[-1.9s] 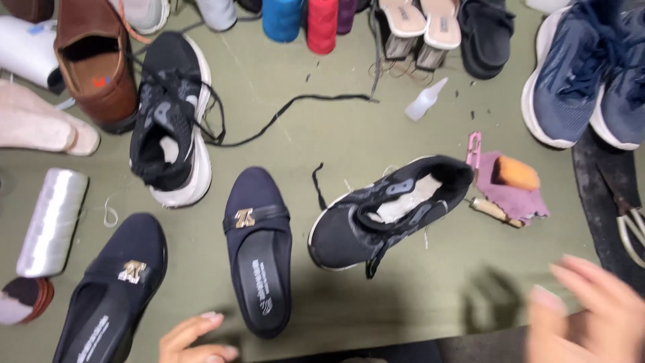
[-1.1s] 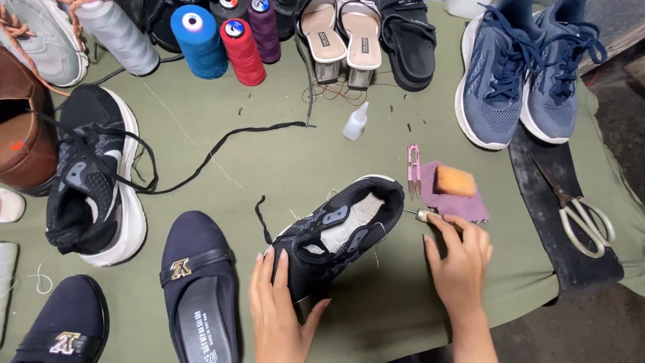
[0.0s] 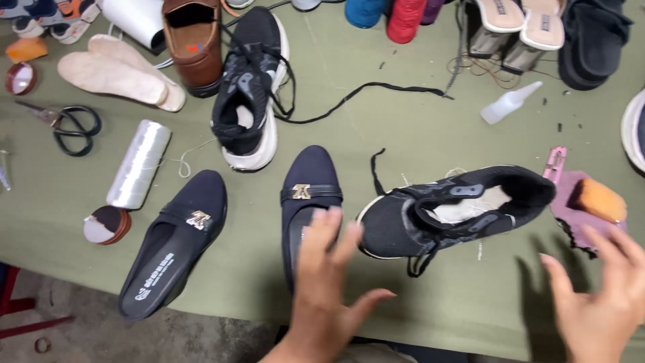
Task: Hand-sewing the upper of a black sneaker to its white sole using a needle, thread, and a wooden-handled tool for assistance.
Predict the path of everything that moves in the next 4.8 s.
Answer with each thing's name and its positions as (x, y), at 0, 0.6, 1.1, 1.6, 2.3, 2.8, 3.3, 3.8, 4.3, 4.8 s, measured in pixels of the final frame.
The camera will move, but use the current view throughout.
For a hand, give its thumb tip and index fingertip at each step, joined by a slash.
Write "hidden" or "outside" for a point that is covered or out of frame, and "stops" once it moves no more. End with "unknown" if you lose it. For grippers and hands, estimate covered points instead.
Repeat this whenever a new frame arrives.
black sneaker with white sole: (453, 212) (459, 158) (367, 128) (383, 132) (383, 132) (356, 86) (349, 96) stops
navy mule with gold buckle: (308, 207) (311, 226) (331, 249) (395, 275) (326, 226) (326, 226) (334, 226) (365, 222) stops
left hand: (391, 289)/(356, 230) (306, 252)/(280, 213) (317, 273)/(296, 232) (283, 274)/(264, 234) (256, 167)/(228, 133) (329, 250)/(298, 226) (327, 243)/(311, 216) (335, 244)/(337, 244) (357, 246)/(361, 267) (361, 243)/(364, 263)
right hand: (549, 251)/(593, 230) (500, 192)/(538, 201) (384, 192)/(404, 170) (403, 282)/(410, 253) (414, 194)/(421, 156) (384, 126)/(396, 128) (384, 247)/(380, 223) (375, 269)/(398, 233) (390, 266)/(399, 228) (396, 261)/(399, 231)

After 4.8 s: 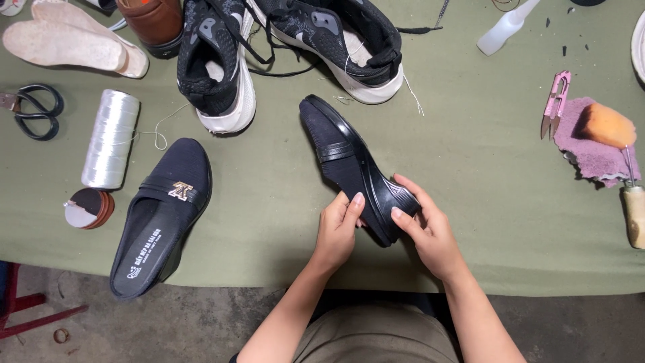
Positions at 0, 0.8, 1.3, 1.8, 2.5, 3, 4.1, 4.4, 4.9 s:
navy mule with gold buckle: (355, 169) (335, 191) (240, 212) (185, 162) (190, 168) (190, 168) (190, 168) (190, 168) (164, 166)
navy mule with gold buckle: (162, 217) (162, 217) (107, 233) (103, 205) (399, 161) (402, 147) (435, 200) (300, 232) (235, 212)
left hand: (357, 196)/(363, 217) (202, 241)/(158, 231) (135, 270)/(54, 274) (169, 283)/(105, 248) (367, 192)/(390, 178) (383, 198)/(386, 172) (374, 216)/(355, 179) (206, 200)/(125, 177) (189, 205)/(134, 174)
right hand: (395, 210)/(397, 179) (393, 214)/(373, 194) (297, 226)/(281, 209) (214, 208)/(227, 189) (397, 216)/(401, 184) (408, 206)/(397, 171) (455, 235)/(448, 214) (332, 249)/(323, 212) (256, 229)/(265, 198)

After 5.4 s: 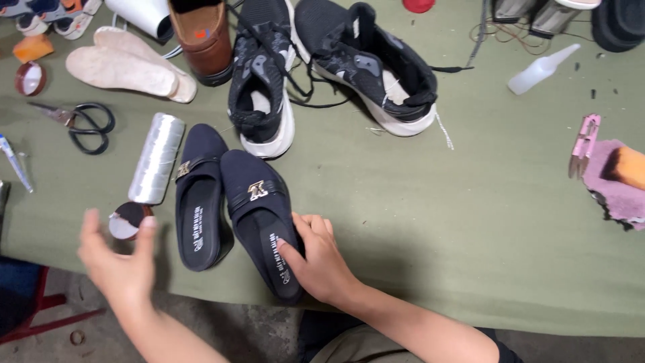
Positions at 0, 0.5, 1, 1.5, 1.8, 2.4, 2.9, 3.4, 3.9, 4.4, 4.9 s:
black sneaker with white sole: (368, 66) (368, 66) (368, 66) (368, 66) (371, 52) (421, 184) (409, 189) (405, 188) (428, 183) (451, 179) (478, 175)
navy mule with gold buckle: (262, 222) (245, 220) stops
round red-brown tin with black and white top: (129, 221) (112, 219) (460, 79) (449, 44) (444, 28) stops
left hand: (157, 223)/(94, 212) (139, 215)/(72, 202) (472, 105)/outside (488, 27)/outside (451, 102)/(430, 69) (435, 270)/(418, 260) (431, 243)/(415, 250) (420, 246)/(412, 233) (420, 256)/(436, 221) (478, 278)/(492, 248) (477, 266)/(464, 264)
right hand: (281, 241)/(285, 216) (266, 240)/(276, 211) (425, 236)/(415, 211) (630, 262)/(628, 247) (579, 234)/(574, 220) (517, 215)/(485, 193) (447, 227)/(451, 206) (444, 236)/(451, 229) (478, 230)/(476, 234) (488, 224)/(484, 228) (520, 228)/(528, 254)

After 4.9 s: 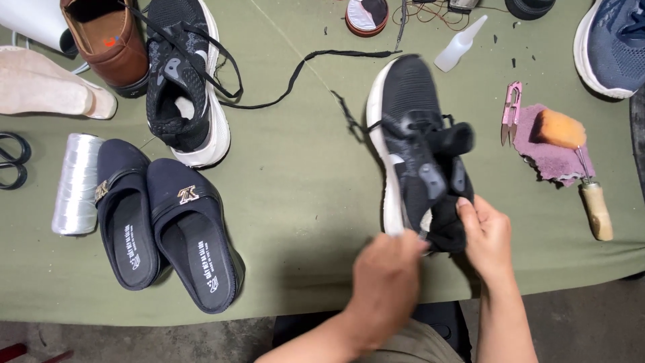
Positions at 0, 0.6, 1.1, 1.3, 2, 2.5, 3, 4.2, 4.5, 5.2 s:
black sneaker with white sole: (418, 156) (438, 157) (326, 191) (331, 201) (328, 216) (348, 178) (333, 187) (337, 190) stops
wooden-handled awl: (596, 209) (596, 209) (596, 209) (596, 209) (596, 209) (596, 209) (596, 209) (590, 201) (604, 203) (394, 184)
left hand: (426, 245)/(414, 246) (461, 331)/(473, 323) (414, 311)/(408, 313) (421, 314)/(393, 303) (323, 237)/(367, 208) (329, 183)/(342, 155) (328, 162)/(338, 143) (341, 202)/(361, 168) (339, 205)/(361, 169) (357, 146)/(352, 152)
right hand: (464, 202)/(473, 226) (467, 211)/(489, 231) (407, 181)/(389, 171) (402, 197)/(381, 183) (484, 162)/(501, 127) (397, 196)/(396, 163) (360, 171)/(366, 151) (593, 209)/(609, 190) (598, 206)/(621, 191) (405, 198)/(391, 178)

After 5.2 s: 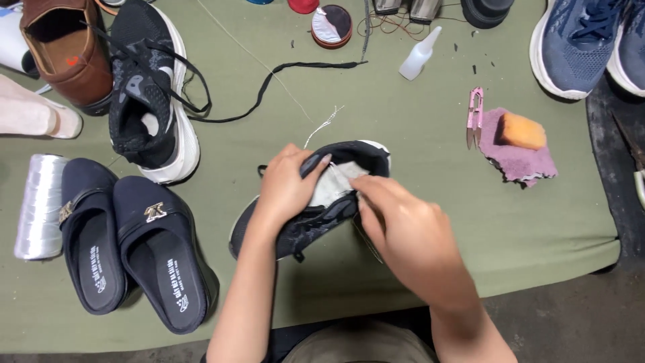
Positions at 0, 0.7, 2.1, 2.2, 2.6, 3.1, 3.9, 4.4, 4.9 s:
black sneaker with white sole: (312, 200) (311, 201) (317, 208) (323, 214) (336, 224) (338, 224) (330, 218) (312, 203) (313, 203)
wooden-handled awl: (360, 194) (349, 186) (366, 211) (374, 222) hidden hidden hidden (356, 187) (359, 202)
left hand: (325, 157)/(322, 163) (320, 153)/(313, 176) (325, 184)/(326, 174) (327, 191)/(336, 184) (338, 214)/(352, 204) (340, 212)/(354, 208) (325, 201)/(341, 186) (324, 165)/(315, 176) (323, 160)/(318, 175)
right hand: (368, 207)/(355, 188) (363, 190)/(357, 182) (368, 211)/(360, 195) (373, 226)/(369, 207) (381, 248)/(391, 233) (382, 250)/(391, 237) (378, 242)/(388, 230) (358, 199)/(363, 190) (366, 199)/(365, 190)

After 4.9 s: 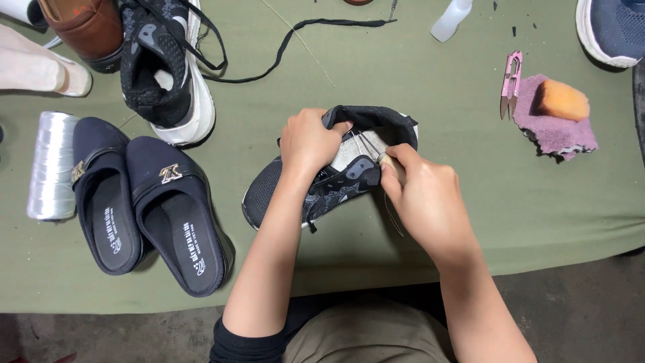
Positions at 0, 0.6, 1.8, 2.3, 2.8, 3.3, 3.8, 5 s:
black sneaker with white sole: (331, 171) (330, 170) (329, 170) (329, 170) (329, 170) (330, 173) (347, 181) (330, 176)
left hand: (343, 126)/(337, 142) (346, 128)/(337, 140) (347, 130)/(340, 140) (347, 130)/(340, 139) (347, 130)/(340, 140) (345, 140)/(340, 138) (360, 159)/(366, 164) (338, 140)/(339, 136)
right hand: (389, 167)/(387, 158) (387, 164)/(387, 156) (386, 167)/(385, 159) (388, 167)/(386, 160) (388, 167)/(387, 160) (385, 169)/(385, 164) (402, 222)/(409, 208) (380, 171)/(384, 165)

